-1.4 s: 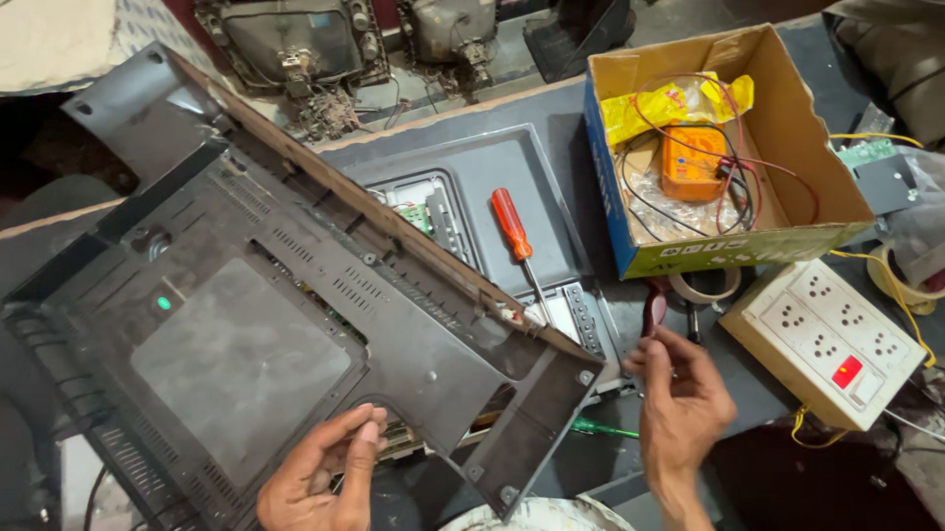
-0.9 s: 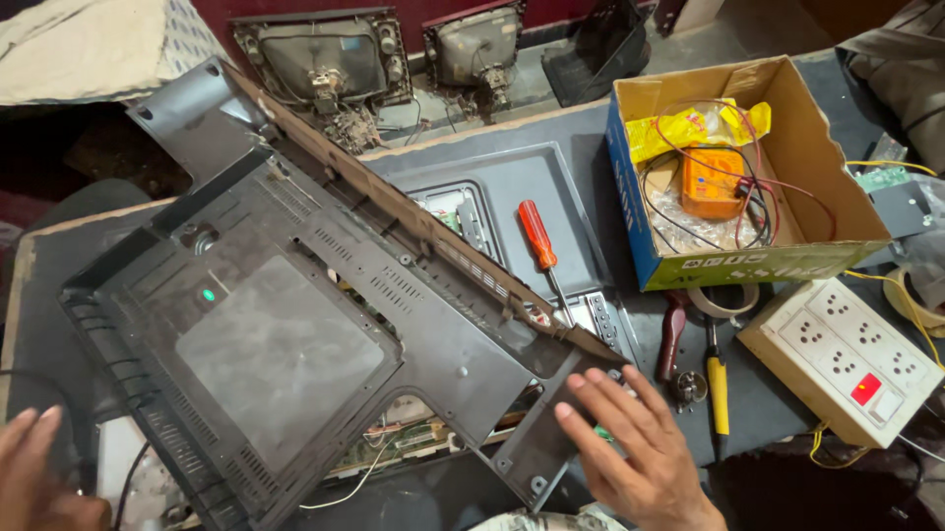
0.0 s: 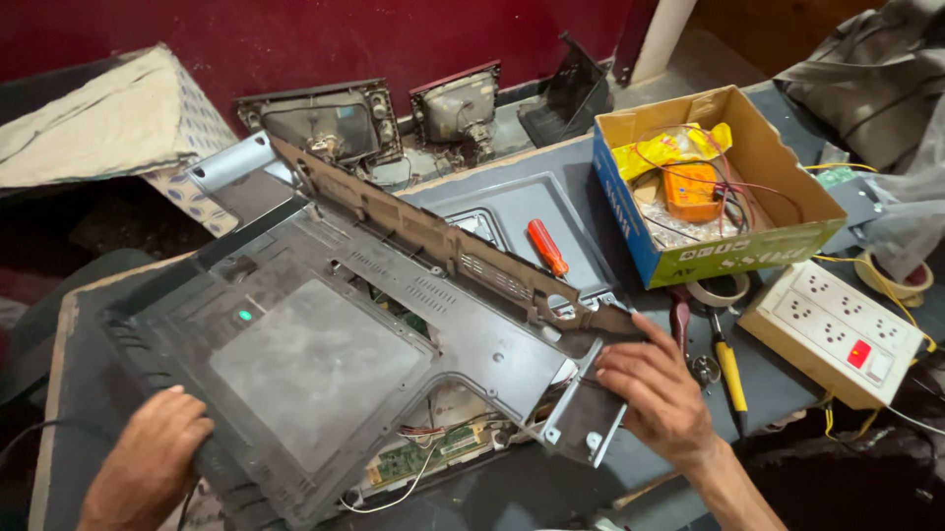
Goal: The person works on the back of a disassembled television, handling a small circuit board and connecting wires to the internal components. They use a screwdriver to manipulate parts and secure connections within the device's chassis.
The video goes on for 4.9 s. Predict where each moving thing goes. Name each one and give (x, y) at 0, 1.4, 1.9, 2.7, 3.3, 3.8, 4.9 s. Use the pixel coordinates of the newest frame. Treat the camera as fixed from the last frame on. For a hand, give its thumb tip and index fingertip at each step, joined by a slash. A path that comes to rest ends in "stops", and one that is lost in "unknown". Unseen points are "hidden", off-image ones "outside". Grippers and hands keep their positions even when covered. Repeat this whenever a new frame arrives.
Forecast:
black plastic TV back cover: (351, 327) (365, 296) (402, 379) (440, 328) (443, 328) (432, 329) (318, 330)
left hand: (196, 449)/(206, 419) (245, 156)/(237, 71) (366, 229)/(338, 186) (437, 224)/(397, 220) (437, 239)/(404, 235) (412, 239)/(381, 239) (249, 241)/(248, 234)
right hand: (617, 391)/(606, 371) (763, 340)/(742, 295) (708, 336)/(690, 318) (686, 322)/(673, 314) (678, 321)/(666, 316) (684, 316)/(676, 307) (584, 250)/(578, 245)

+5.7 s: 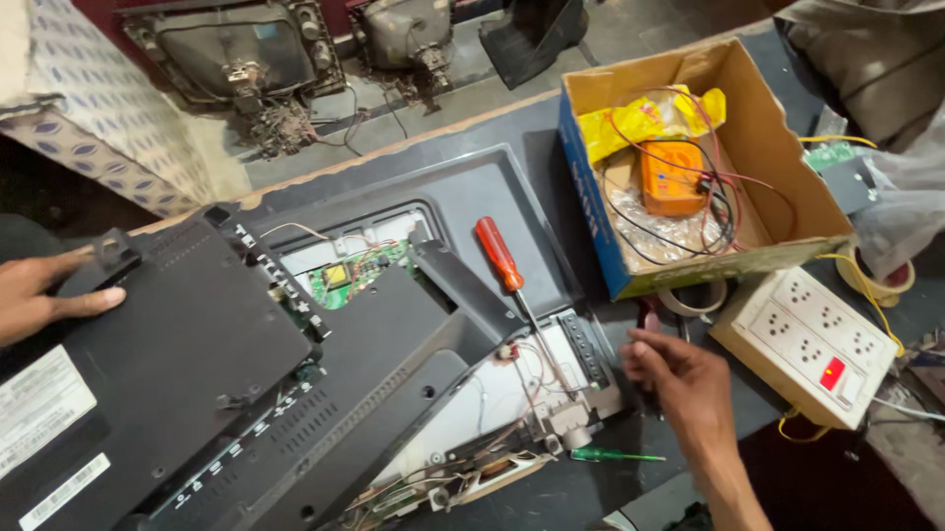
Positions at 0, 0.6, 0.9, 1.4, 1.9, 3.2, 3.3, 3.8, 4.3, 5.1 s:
black plastic TV back cover: (170, 406) (176, 420) (187, 421) (215, 420) stops
small black button circuit board: (583, 350) (578, 352) (584, 358) (570, 351) (567, 353) (584, 353) (584, 352) (586, 356) (585, 360) (591, 367)
left hand: (119, 298)/(109, 273) (134, 316)/(108, 311) (126, 320)/(95, 304) (136, 333)/(68, 287) (548, 452)/(551, 426) (599, 413)/(594, 363) (602, 413)/(594, 363) (596, 413)/(593, 366) stops
right hand: (636, 346)/(629, 330) (586, 385)/(597, 368) (595, 387)/(597, 379) (585, 372)/(581, 358) (582, 364)/(580, 353) (599, 393)/(595, 363) (599, 392)/(596, 363) (602, 393)/(600, 367) (677, 391)/(675, 362) (702, 430)/(710, 403)

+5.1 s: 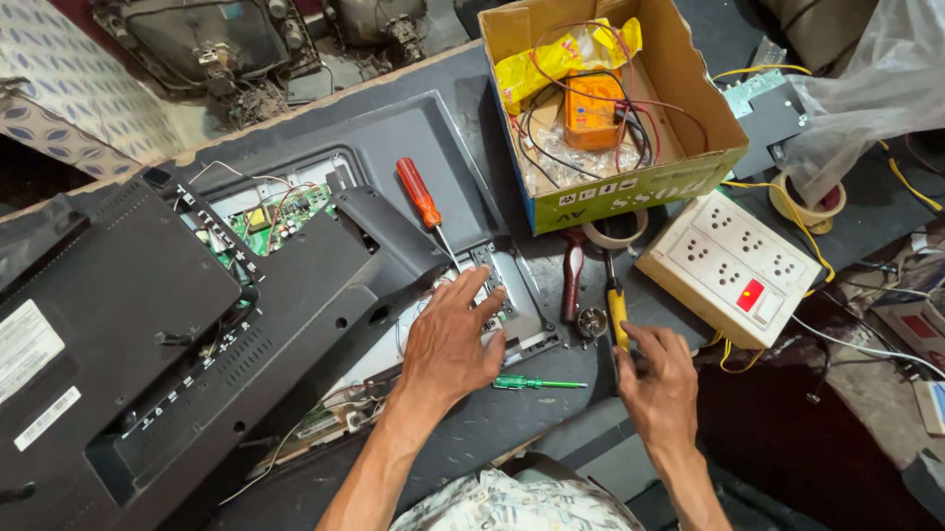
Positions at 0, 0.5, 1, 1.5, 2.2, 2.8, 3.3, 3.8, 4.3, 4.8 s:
right hand: (617, 349)/(623, 323) (621, 309)/(619, 298) (589, 294)/(589, 288) (567, 311)/(566, 304) (531, 325)/(526, 315) (523, 320)/(520, 316) (515, 315)/(515, 313) (521, 319)/(518, 308) (512, 319)/(512, 306) (556, 286)/(558, 283)

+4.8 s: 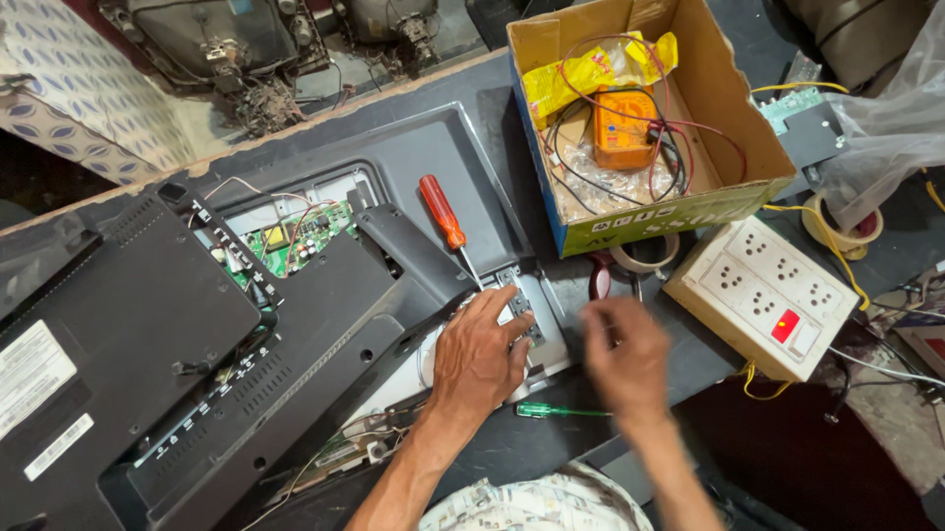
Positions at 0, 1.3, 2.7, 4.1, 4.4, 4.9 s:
right hand: (590, 313)/(592, 310) (608, 381)/(614, 373) (616, 369)/(622, 358) (547, 348)/(554, 333) (554, 406)/(562, 385) (563, 429)/(559, 411)

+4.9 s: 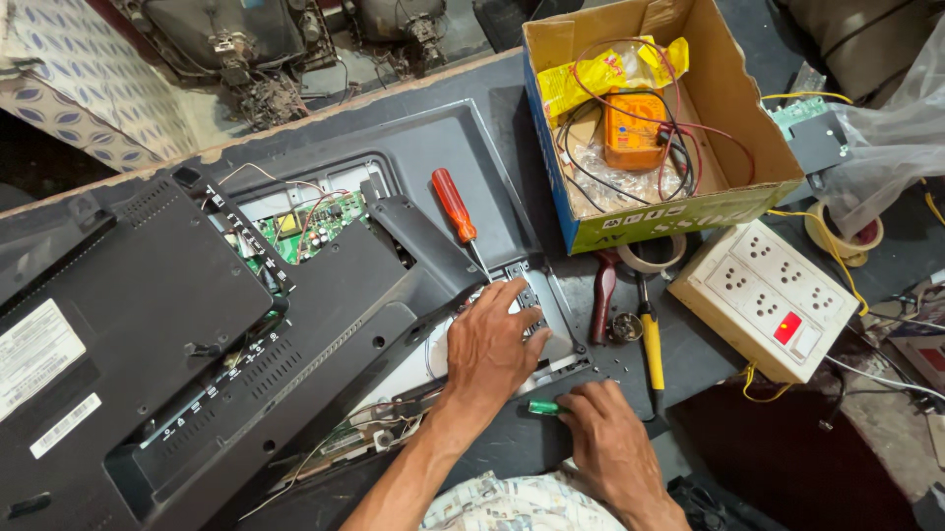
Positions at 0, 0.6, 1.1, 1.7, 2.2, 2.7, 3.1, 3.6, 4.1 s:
green tester screwdriver: (558, 410) (596, 328) (584, 325) (571, 325) (562, 321) (558, 321) (558, 321) (558, 318) (558, 330)
right hand: (565, 420)/(562, 401) (596, 338)/(634, 299) (584, 337)/(610, 303) (573, 337)/(590, 306) (567, 328)/(569, 291) (554, 326)/(558, 289) (555, 329)/(558, 288) (552, 327)/(554, 285) (546, 337)/(553, 297)

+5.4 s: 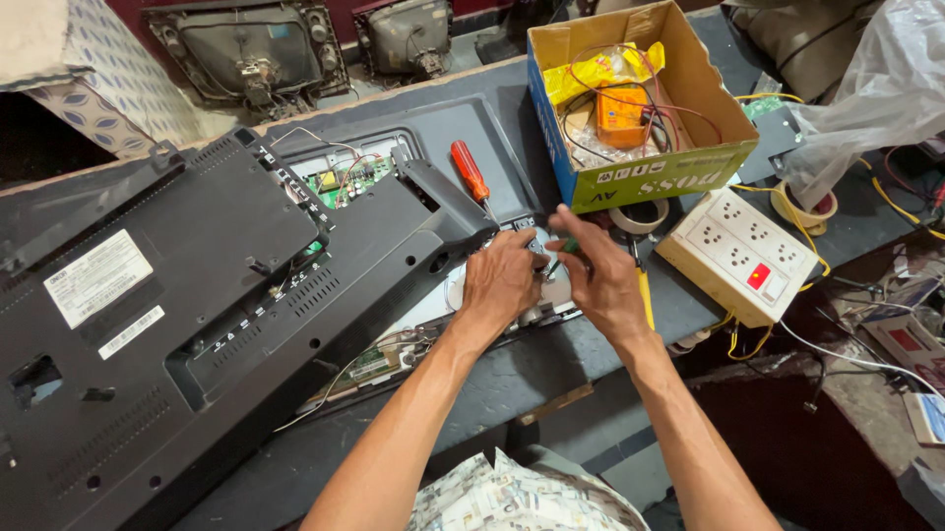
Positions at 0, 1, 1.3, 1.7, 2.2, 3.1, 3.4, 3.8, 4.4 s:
black plastic TV back cover: (219, 277) (219, 277) (219, 277) (219, 277) (219, 277) (219, 277) (221, 260) (209, 251) (177, 225)
green tester screwdriver: (560, 255) (575, 251) (576, 260) (576, 269) (571, 239) (505, 193) (515, 149) (614, 105) (662, 150)
orange-handled screwdriver: (480, 192) (480, 192) (480, 192) (480, 192) (480, 192) (485, 188) (490, 131) (591, 79) (675, 80)
left hand: (532, 279)/(546, 261) (536, 277)/(541, 264) (521, 278)/(529, 264) (479, 299)/(486, 275) (374, 328)/(367, 287) (305, 415)/(280, 325) (293, 397)/(293, 332) (263, 408)/(252, 324) (250, 367)/(224, 273)
right hand: (557, 254)/(561, 205) (576, 247)/(585, 216) (593, 258)/(578, 229) (560, 264)/(563, 249) (550, 232)/(552, 220) (492, 197)/(501, 196) (494, 143)/(507, 148) (593, 98)/(607, 99) (678, 80)/(674, 84)

